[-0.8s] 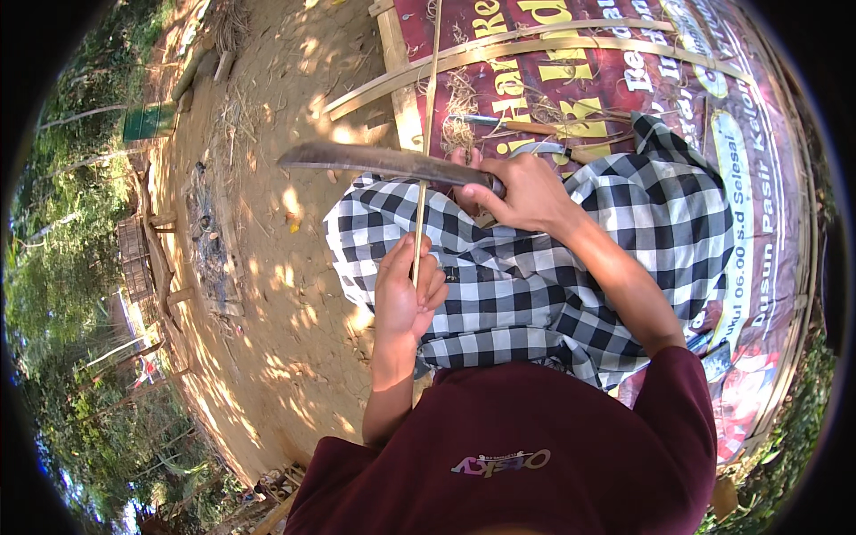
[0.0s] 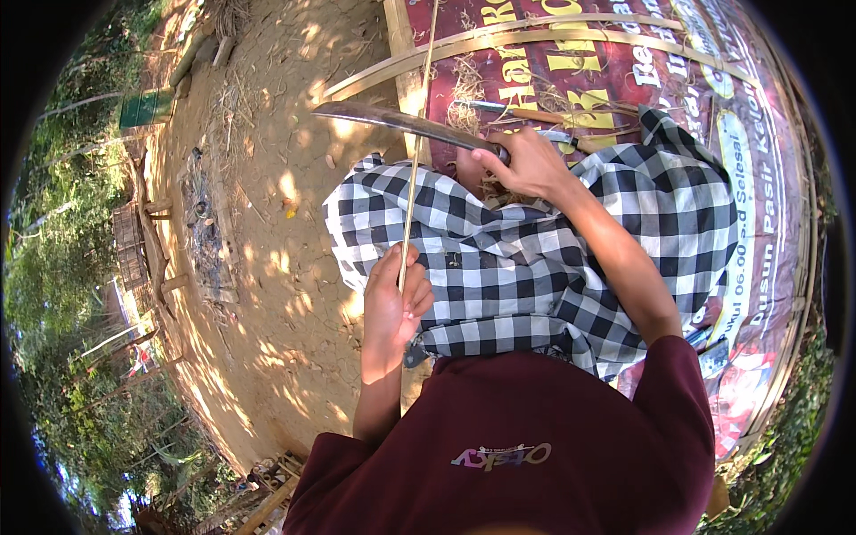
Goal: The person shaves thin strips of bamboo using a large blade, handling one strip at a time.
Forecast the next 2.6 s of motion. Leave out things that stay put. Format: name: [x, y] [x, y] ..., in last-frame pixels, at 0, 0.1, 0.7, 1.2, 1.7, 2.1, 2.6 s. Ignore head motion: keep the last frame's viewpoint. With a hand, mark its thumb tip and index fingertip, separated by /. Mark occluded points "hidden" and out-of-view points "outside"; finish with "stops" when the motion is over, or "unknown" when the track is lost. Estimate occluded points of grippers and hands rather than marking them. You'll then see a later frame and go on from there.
large machete: [412, 124] [397, 167] [389, 252] [393, 197] [401, 153] [401, 125] [426, 100]
thin bamboo strip: [419, 142] [417, 144] [420, 150] [416, 152] [417, 137] [421, 161] [423, 161]
left hand: [396, 247]/[410, 262] [396, 245]/[411, 260] [403, 254]/[418, 269] [399, 256]/[413, 274] [396, 263]/[414, 286] [399, 282]/[420, 307] [397, 288]/[419, 315]
right hand: [468, 174]/[485, 161] [467, 184]/[482, 165] [459, 225]/[476, 197] [460, 203]/[483, 180] [460, 184]/[481, 159] [464, 170]/[485, 154] [476, 144]/[488, 139]

